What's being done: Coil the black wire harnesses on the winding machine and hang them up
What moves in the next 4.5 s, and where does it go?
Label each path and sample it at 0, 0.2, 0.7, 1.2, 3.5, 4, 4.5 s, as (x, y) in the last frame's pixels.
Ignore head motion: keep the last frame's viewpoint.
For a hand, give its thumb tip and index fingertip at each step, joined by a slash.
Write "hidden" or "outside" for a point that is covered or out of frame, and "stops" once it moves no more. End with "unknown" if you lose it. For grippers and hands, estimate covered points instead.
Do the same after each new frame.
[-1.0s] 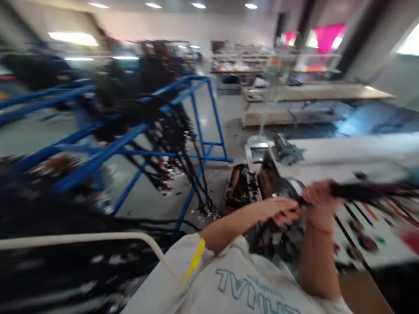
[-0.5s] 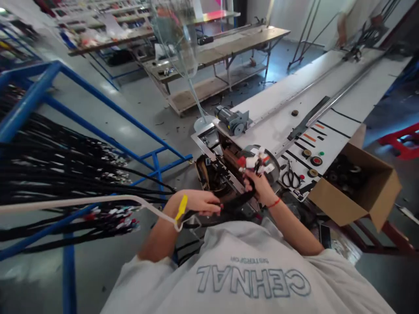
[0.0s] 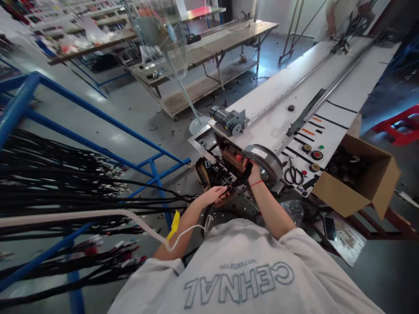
black wire harness with red and white connectors: (237, 182) (240, 201) (235, 199) (248, 173) hidden hidden (256, 164)
grey sliding clamp with long lever: (305, 114) (305, 114) (305, 114) (305, 114) hidden (282, 139) (285, 137)
left hand: (230, 186)/(228, 195) (231, 206)/(227, 214) (226, 206)/(223, 212) (246, 169)/(242, 175) unknown
right hand: (250, 155)/(252, 158) (251, 173)/(254, 176) (242, 177)/(243, 178) (252, 168)/(253, 167) unknown

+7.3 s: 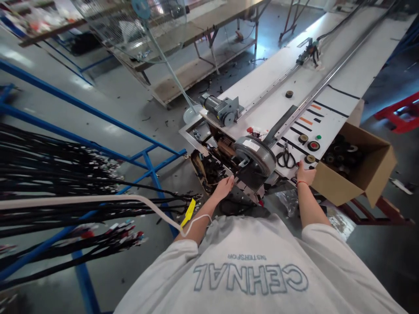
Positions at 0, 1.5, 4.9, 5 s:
black wire harness with red and white connectors: hidden (238, 180) hidden (247, 159)
grey sliding clamp with long lever: (279, 126) (279, 126) (285, 118) (284, 118)
right hand: (300, 161)/(310, 168) (306, 162)/(315, 166) (284, 115)/(282, 116) (294, 132)/(299, 124)

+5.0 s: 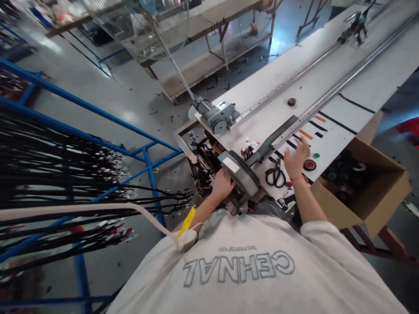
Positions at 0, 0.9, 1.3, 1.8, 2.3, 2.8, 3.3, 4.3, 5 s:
black wire harness with red and white connectors: (234, 173) (224, 184) (223, 184) (219, 197) (221, 192) (216, 200) (215, 197) (207, 191) (221, 196)
left hand: (234, 179)/(231, 173) (222, 190)/(219, 196) (219, 194)/(217, 202) (214, 199)/(216, 206) (215, 196)/(217, 203) (211, 200)/(212, 210) (211, 200)/(217, 205) (195, 197)/(195, 199) (220, 192)/(222, 200)
right hand: (288, 150)/(294, 141) (295, 180)/(308, 189) stops

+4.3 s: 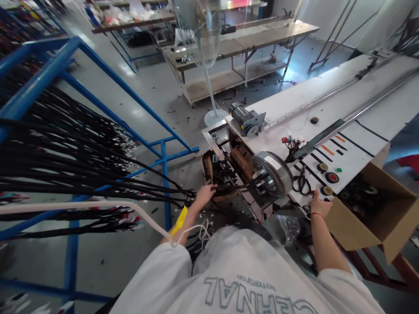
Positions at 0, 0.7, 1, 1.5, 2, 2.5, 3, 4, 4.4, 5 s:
black wire harness with red and white connectors: (230, 188) (248, 193) (253, 189) (251, 184) (251, 188) (248, 191) (244, 189) (243, 191) (246, 191) (236, 198)
left hand: (219, 191)/(219, 194) (247, 189)/(248, 198) (253, 186)/(253, 194) (252, 182)/(250, 193) (253, 190)/(250, 198) (245, 195)/(242, 203) (244, 192)/(241, 196) (239, 199)/(234, 205) (248, 197)/(244, 198) (229, 207)/(226, 211)

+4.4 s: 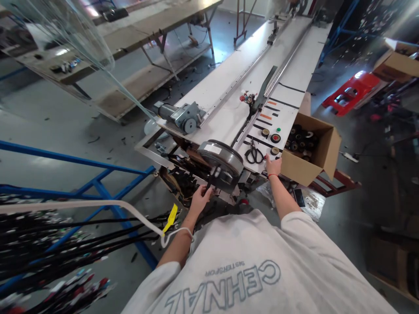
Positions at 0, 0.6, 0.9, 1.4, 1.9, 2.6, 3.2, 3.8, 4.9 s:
black wire harness with red and white connectors: (208, 186) (201, 197) (204, 188) (210, 183) (213, 170) (208, 168) (211, 168) (215, 170) (208, 183)
black scissors: (253, 153) (253, 153) (253, 153) (253, 153) (244, 162) (222, 185) (255, 168) (252, 163) (252, 163)
left hand: (211, 190)/(210, 193) (196, 209)/(197, 214) (203, 197)/(205, 202) (201, 178)/(207, 183) (209, 166)/(214, 174) (206, 163)/(201, 158) (209, 171)/(215, 168) (218, 172)/(220, 172) (212, 193)/(205, 203)
right hand: (267, 154)/(279, 158) (267, 155)/(279, 158) (267, 155)/(280, 158) (255, 143)/(259, 140) (207, 133)/(210, 142) (214, 176)/(211, 199) (250, 173)/(256, 181) (275, 133)/(278, 131) (273, 136)/(277, 132)

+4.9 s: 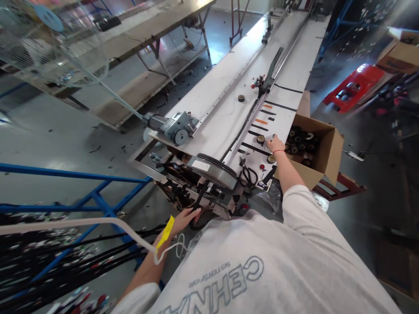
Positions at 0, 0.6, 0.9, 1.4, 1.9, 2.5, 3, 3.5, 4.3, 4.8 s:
black wire harness with red and white connectors: (200, 199) (193, 190) (194, 186) (203, 189) (200, 202) (198, 207) (204, 199) (190, 215) (198, 199) (201, 199)
left hand: (203, 211)/(197, 221) (187, 185)/(191, 193) (190, 188)/(194, 194) (204, 196)/(204, 195) (200, 207)/(200, 213) (198, 213)/(198, 214) (202, 209)/(201, 210) (187, 230)/(189, 233) (199, 200)/(201, 202) (203, 205)/(204, 207)
right hand: (269, 141)/(274, 137) (206, 199)/(203, 191) (207, 187)/(206, 188) (195, 186)/(194, 181) unknown

